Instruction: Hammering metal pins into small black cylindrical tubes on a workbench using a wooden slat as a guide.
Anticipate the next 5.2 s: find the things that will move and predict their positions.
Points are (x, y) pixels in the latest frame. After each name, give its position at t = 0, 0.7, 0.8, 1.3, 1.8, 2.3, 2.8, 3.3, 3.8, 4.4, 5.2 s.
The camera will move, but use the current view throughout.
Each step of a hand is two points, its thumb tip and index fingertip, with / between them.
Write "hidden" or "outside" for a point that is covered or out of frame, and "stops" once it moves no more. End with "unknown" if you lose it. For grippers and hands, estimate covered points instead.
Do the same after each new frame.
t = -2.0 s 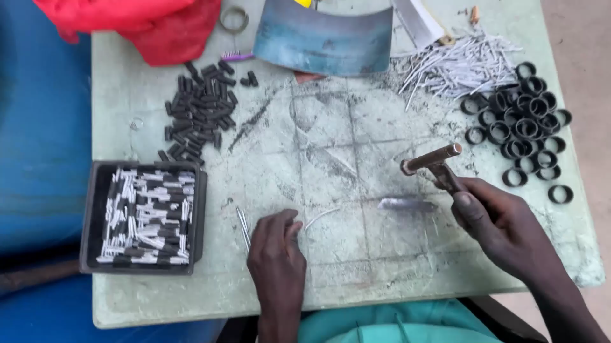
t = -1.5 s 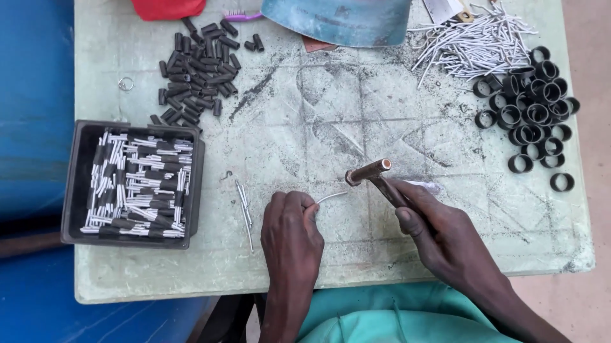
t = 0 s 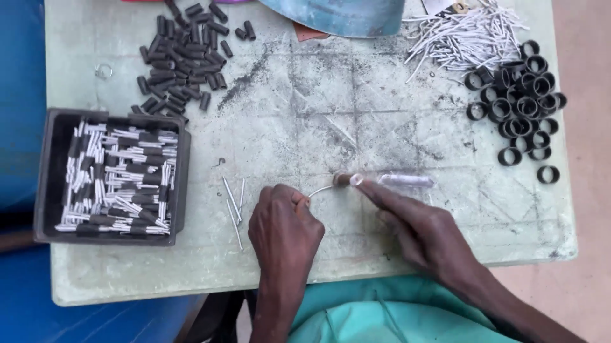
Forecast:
small metal hammer: (370, 193) (397, 191) (362, 189) (355, 191) (399, 182) (404, 176) (418, 172) (397, 186) (387, 189) (392, 187) (391, 200)
thin silver wire pin: (317, 191) (315, 185) (314, 185) (312, 188) (324, 183) (333, 171) (333, 165) (322, 173) (326, 177) (330, 181) (329, 186)
left hand: (299, 209)/(303, 208) (309, 207)/(308, 214) (310, 206)/(306, 213) (307, 207)/(307, 212) (316, 201)/(316, 194) (327, 187)/(331, 161) (321, 169)/(321, 152) (302, 184)/(311, 179) (313, 190)/(313, 186) (319, 193)/(319, 185) (316, 201)/(323, 200)
right hand: (388, 219)/(363, 182) (419, 223)/(406, 182) (398, 216)/(370, 180) (393, 220)/(366, 182) (422, 211)/(410, 174) (423, 203)/(409, 168) (437, 200)/(423, 165) (420, 212)/(404, 177) (412, 217)/(399, 181) (415, 216)/(403, 180) (415, 225)/(406, 190)

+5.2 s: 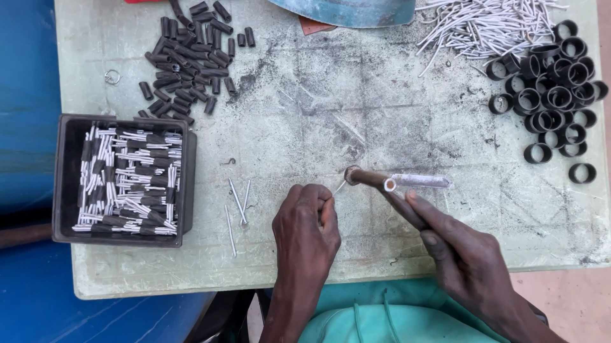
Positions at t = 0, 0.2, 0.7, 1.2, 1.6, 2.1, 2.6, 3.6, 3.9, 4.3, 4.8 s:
small metal hammer: (401, 207) (386, 206) (399, 202) (398, 206) (369, 209) (410, 183) (389, 188) (400, 195) (401, 195) (380, 207) (415, 165)
left hand: (324, 205)/(331, 204) (324, 205)/(332, 206) (324, 203)/(327, 199) (324, 202)/(326, 196) (326, 201)/(327, 197) (318, 198)/(316, 193) (328, 201)/(326, 200) (335, 213)/(335, 212) (334, 214)/(335, 215) (334, 214)/(335, 214) (329, 218)/(331, 217)
right hand: (427, 234)/(417, 197) (414, 234)/(399, 199) (422, 231)/(414, 196) (421, 232)/(405, 201) (406, 239)/(384, 200) (434, 213)/(422, 174) (420, 218)/(399, 179) (425, 222)/(413, 183) (425, 220)/(413, 188) (429, 235)/(395, 199) (420, 181)/(423, 152)

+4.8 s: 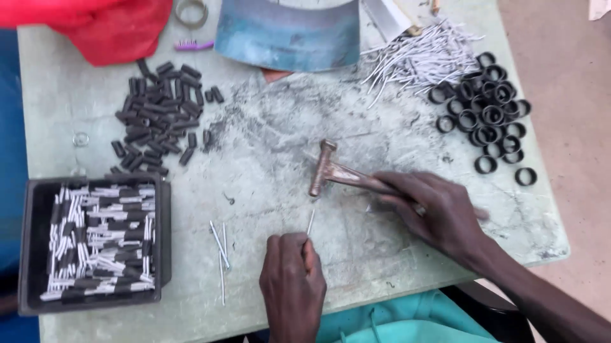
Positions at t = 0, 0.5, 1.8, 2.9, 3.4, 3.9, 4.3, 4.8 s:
small metal hammer: (377, 186) (374, 168) (374, 168) (374, 168) (374, 168) (374, 168) (371, 165) (439, 201)
thin silver wire pin: (310, 225) (289, 243) hidden (315, 263) (302, 259) (329, 237) (325, 241) (316, 240)
long flat tan slat with end holes: (412, 28) hidden outside (335, 236) (327, 237) (332, 237) (344, 241) (333, 238)
left hand: (305, 248)/(307, 247) (286, 255)/(286, 250) (282, 272)/(285, 268) (299, 276)/(301, 273) (279, 263)/(285, 260) (298, 254)/(315, 243) (289, 253)/(310, 243) (296, 250)/(307, 229)
right hand: (381, 200)/(378, 174) outside outside/(402, 9) (452, 236)/(443, 213) (447, 235)/(439, 223) (432, 245)/(423, 227) (365, 189)/(360, 156) (429, 248)/(440, 224)

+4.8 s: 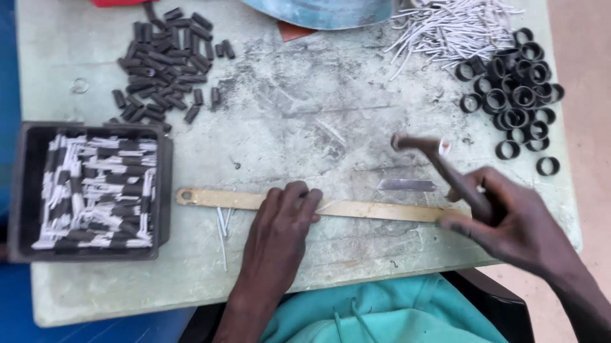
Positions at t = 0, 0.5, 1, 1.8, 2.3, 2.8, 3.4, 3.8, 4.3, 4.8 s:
small metal hammer: (458, 183) (442, 200) (452, 200) (401, 182) (403, 176) (403, 185) (383, 208) (369, 189) (405, 180) (383, 167)
thin silver wire pin: (327, 206) hidden hidden (325, 181) (335, 169) (330, 167) (314, 139) (306, 149) (334, 154) (337, 154)
long flat tan slat with end holes: (344, 208) (342, 213) (334, 179) (309, 140) (309, 142) (309, 142) (338, 144) (331, 137) (328, 130) (328, 130)
left hand: (305, 214)/(319, 193) (296, 216)/(315, 218) (290, 153)/(318, 159) (315, 197)/(316, 197) (326, 188)/(325, 182) (321, 181)/(320, 177) (318, 142)/(328, 140) (303, 141)/(302, 135) (326, 155)/(324, 157) (320, 164)/(324, 159)
right hand: (442, 228)/(458, 204) (457, 219)/(463, 215) (440, 236)/(471, 230) (394, 213)/(395, 198) (421, 218)/(416, 177) (405, 213)/(411, 172) (389, 227)/(395, 211) (380, 213)/(393, 203) (413, 208)/(412, 164) (404, 203)/(390, 163)

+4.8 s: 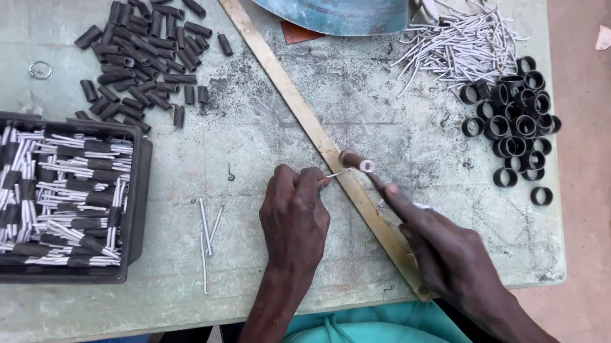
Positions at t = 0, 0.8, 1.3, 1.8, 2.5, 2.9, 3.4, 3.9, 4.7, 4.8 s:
small metal hammer: (384, 191) (381, 191) (396, 188) (394, 188) (416, 186) (382, 166) (426, 182) (402, 192) (405, 179) (414, 181)
thin silver wire pin: (335, 173) (332, 174) (335, 174) (336, 177) (334, 174) (357, 196) (337, 175) (334, 166) (335, 166) (336, 171)
left hand: (316, 183)/(321, 179) (319, 179)/(322, 182) (320, 178)/(321, 183) (319, 188)/(321, 182) (318, 188)/(322, 179) (335, 194)/(360, 182) (320, 196)/(327, 170) (309, 202)/(324, 178) (315, 188)/(326, 178) (324, 186)/(331, 180)
right hand: (405, 233)/(395, 192) (404, 231)/(386, 188) (418, 233)/(410, 190) (418, 234)/(407, 187) (423, 228)/(410, 199) (369, 210)/(378, 201) (406, 221)/(406, 213) (418, 229)/(414, 173) (425, 223)/(424, 178) (425, 222)/(427, 170)

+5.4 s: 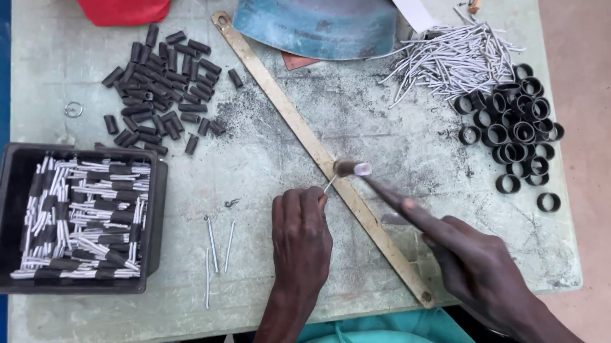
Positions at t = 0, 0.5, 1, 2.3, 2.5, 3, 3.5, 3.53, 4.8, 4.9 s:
small metal hammer: (390, 197) (390, 197) (376, 206) (411, 185) (404, 186) (378, 196) (383, 191) (388, 192) (427, 177) (424, 179)
thin silver wire pin: (329, 184) (330, 183) (327, 189) (337, 184) (337, 178) (329, 184) (327, 187) (328, 185) (210, 246) (212, 232)
left hand: (320, 198)/(323, 198) (317, 198)/(324, 203) (319, 200)/(324, 197) (329, 203)/(323, 191) (329, 193)/(325, 199) (324, 197)/(321, 207) (318, 207)/(315, 216) (318, 207)/(315, 215) (218, 268)/(211, 258) (218, 253)/(214, 245)
right hand: (430, 242)/(415, 204) (432, 241)/(415, 206) (422, 251)/(397, 212) (439, 230)/(431, 186) (436, 237)/(427, 192) (422, 243)/(399, 204) (420, 234)/(405, 196) (422, 235)/(409, 198) (448, 220)/(446, 177) (445, 221)/(440, 180)

